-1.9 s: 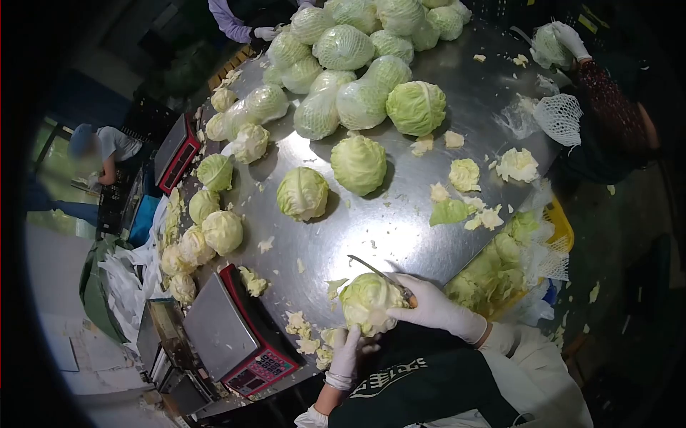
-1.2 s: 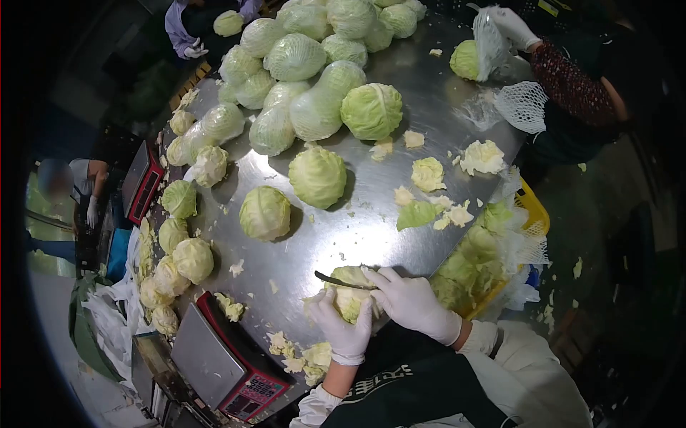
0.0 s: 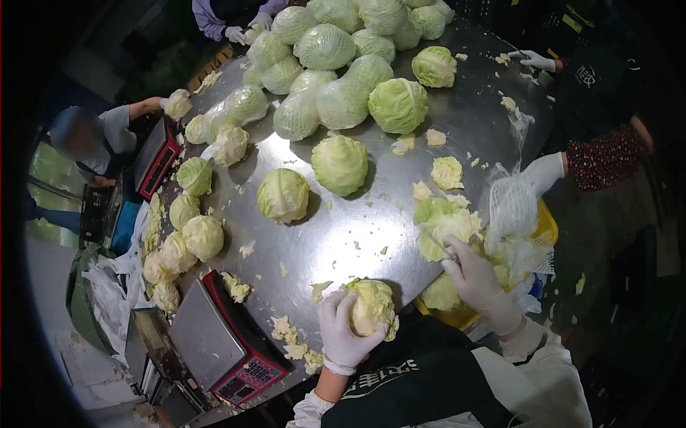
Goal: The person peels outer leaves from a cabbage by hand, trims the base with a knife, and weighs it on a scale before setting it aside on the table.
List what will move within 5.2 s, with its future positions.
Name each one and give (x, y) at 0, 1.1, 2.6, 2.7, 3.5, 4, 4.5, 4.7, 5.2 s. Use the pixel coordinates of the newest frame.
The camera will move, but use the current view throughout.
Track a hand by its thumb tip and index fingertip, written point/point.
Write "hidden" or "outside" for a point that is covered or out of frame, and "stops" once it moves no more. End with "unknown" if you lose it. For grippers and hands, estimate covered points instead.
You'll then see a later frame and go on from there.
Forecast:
curved knife: hidden (430, 241) (443, 270) (430, 266) (408, 274) (412, 273) (413, 270) (412, 270) (455, 246)
pale green cabbage: (370, 307) (352, 315) (232, 173) stops
yellowish cabbage: (283, 196) (283, 196) (275, 197) (276, 195) (282, 288) (239, 265) (213, 240) (252, 194) (252, 194)
left hand: (380, 322)/(356, 294) (353, 345)/(334, 310) (281, 195)/(249, 187) (290, 195)/(257, 183) (262, 283)/(293, 265) (223, 273)/(250, 253) (210, 255)/(226, 238) (260, 211)/(264, 212) (349, 170)/(314, 150)
right hand: (439, 271)/(440, 248) (428, 257)/(433, 253) (451, 287)/(455, 273) (447, 292)/(449, 278) (428, 296)/(426, 283) (430, 293)/(429, 279) (434, 289)/(433, 278) (431, 288)/(429, 276) (458, 271)/(456, 260)

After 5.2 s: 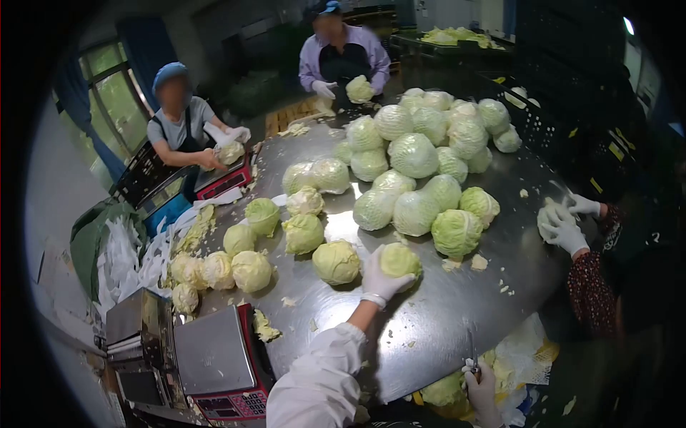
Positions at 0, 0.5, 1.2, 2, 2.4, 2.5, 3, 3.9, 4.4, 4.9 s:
curved knife: (472, 353) (454, 332) (445, 347) (422, 336) (426, 345) (434, 349) (423, 362) (444, 350) (402, 375) (463, 337)
light green cabbage: (399, 264) (397, 336) (408, 374) (386, 376) (395, 378) (398, 371) (402, 363) (368, 373) (410, 377) (391, 376)
left hand: (410, 274)/(387, 248) (375, 321)/(412, 329) (414, 408)/(386, 353) (390, 402)/(369, 361) (372, 368)/(389, 370) (390, 378)/(385, 362) (410, 372)/(390, 345) (373, 381)/(345, 358) (404, 401)/(403, 372) (389, 412)/(381, 371)
right hand: (468, 373)/(469, 364) (444, 357)/(445, 345) (444, 373)/(428, 367) (419, 374)/(407, 348) (415, 383)/(415, 356) (417, 380)/(419, 363) (432, 383)/(437, 360) (450, 370)/(449, 356) (417, 398)/(426, 367) (465, 356)/(472, 350)

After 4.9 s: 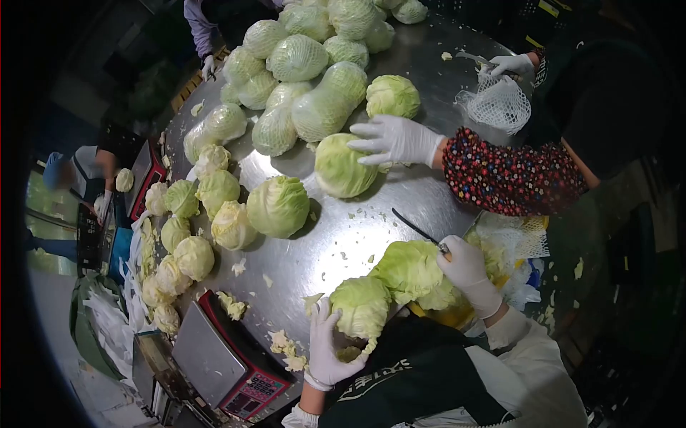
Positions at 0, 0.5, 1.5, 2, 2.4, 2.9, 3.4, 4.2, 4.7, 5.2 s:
curved knife: (422, 233) (396, 269) (449, 271) (434, 287) (382, 300) (390, 307) (388, 285) (354, 324) (405, 263) (388, 276)
light green cabbage: (359, 308) (320, 296) (217, 275) stops
green cabbage: (278, 207) (278, 207) (269, 175) (281, 221) (337, 311) (369, 306) (370, 307) (348, 334) (333, 334) (349, 320)
large cabbage leaf: hidden hidden hidden hidden hidden hidden hidden hidden (378, 286) (424, 227)
left hand: (373, 352)/(339, 310) (311, 312)/(302, 289) (277, 168)/(245, 164) (286, 224)/(252, 219) (351, 331)/(307, 289) (381, 319)/(347, 294) (380, 327)/(344, 300) (359, 342)/(317, 328) (318, 348)/(308, 328) (355, 344)/(319, 311)
right hand: (434, 255)/(440, 246) (401, 288)/(401, 261) (451, 292)/(451, 278) (434, 298)/(437, 286) (406, 323)/(403, 302) (413, 331)/(415, 316) (410, 309)/(414, 299) (380, 335)/(374, 305) (422, 282)/(416, 277) (448, 285)/(454, 254)

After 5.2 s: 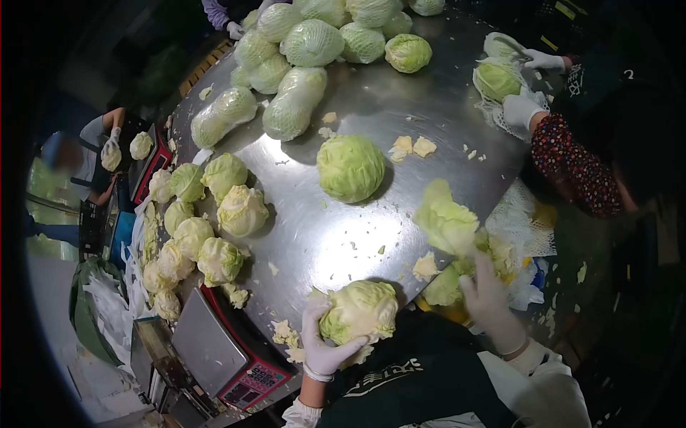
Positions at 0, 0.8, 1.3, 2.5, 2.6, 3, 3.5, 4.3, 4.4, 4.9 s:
curved knife: (400, 268) (366, 293) (357, 285) (368, 298) (365, 294) (375, 285) (386, 276) (392, 230) hidden hidden
green cabbage: (359, 314) (365, 301) (365, 300) (362, 309) (360, 305) (361, 321) (346, 318) (350, 316) (351, 317) (367, 324)
large cabbage leaf: (445, 219) (458, 227) stops
left hand: (363, 338)/(327, 302) (372, 318)/(340, 279) (376, 317)/(342, 279) (381, 327)/(337, 306) (384, 325)/(343, 307) (377, 344)/(337, 328) (365, 340)/(325, 331) (372, 324)/(326, 302) (374, 327)/(328, 308) (389, 340)/(357, 325)
right hand: (462, 281)/(469, 249) (395, 302)/(382, 267) (387, 282)/(379, 263) (400, 313)/(393, 281) (400, 301)/(394, 274) (398, 260)/(395, 247) (391, 296)/(386, 279) (390, 262)/(395, 243) (380, 279)/(386, 245) (366, 270)/(373, 255)

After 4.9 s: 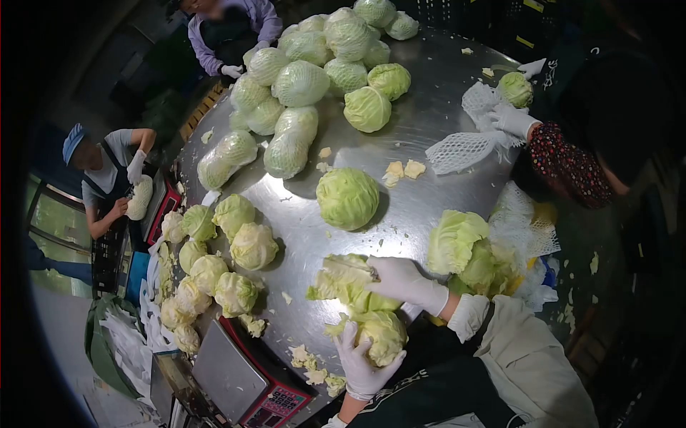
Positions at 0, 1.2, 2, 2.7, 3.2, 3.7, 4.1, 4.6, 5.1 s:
curved knife: hidden (387, 279) (405, 286) (361, 336) (415, 295) (436, 287) (443, 299) (395, 319) (364, 329)
green cabbage: (376, 337) (338, 339) (334, 321) (306, 303) (206, 254) (211, 249) stops
large green cabbage: (348, 198) (348, 198) (348, 198) (348, 198) (348, 198) (348, 199) (355, 273) (363, 333) (352, 355)
left hand: (399, 351)/(365, 338) (329, 355)/(308, 334) (309, 328)/(331, 312) (274, 319)/(291, 293) (207, 248)/(183, 259) (338, 198)/(332, 202) (358, 289)/(331, 253) (374, 347)/(341, 322) (340, 370)/(314, 347)
right hand: (370, 288)/(376, 274) (404, 304)/(402, 302) (410, 319)/(409, 303) (365, 353)/(368, 350) (418, 322)/(418, 320) (440, 315)/(437, 306) (446, 321)/(442, 302) (412, 338)/(413, 323) (382, 347)/(378, 333)

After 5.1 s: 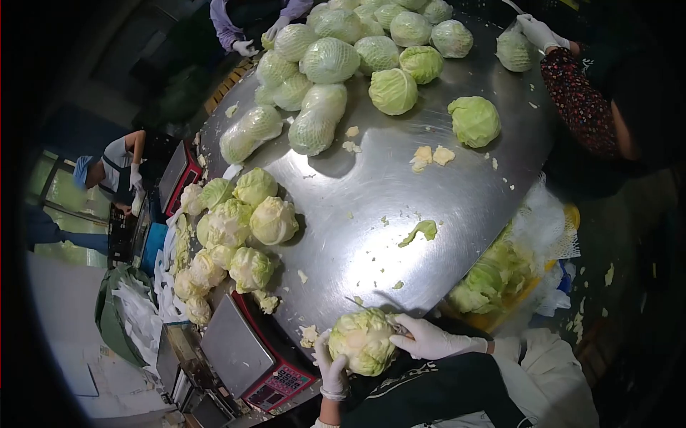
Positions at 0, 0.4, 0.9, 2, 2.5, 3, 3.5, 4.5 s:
curved knife: (377, 317) (392, 298) (390, 300) (373, 309) (377, 313) (368, 290) (364, 237) (368, 261)
large green cabbage: (362, 341) (381, 314) (381, 308) (367, 311) (367, 304) (367, 295) (380, 297) (382, 297)
left hand: (348, 356)/(324, 329) (396, 334)/(348, 304) (400, 321)/(356, 306) (373, 331)/(336, 303) (377, 319)/(341, 286) (377, 301)/(356, 276) (389, 305)/(364, 278) (394, 308)/(364, 280)
right hand: (393, 337)/(391, 322) (412, 319)/(411, 287) (412, 315)/(413, 287) (398, 319)/(393, 287) (408, 317)/(393, 282) (394, 295)/(385, 264) (392, 244)/(394, 242) (394, 271)/(392, 257)

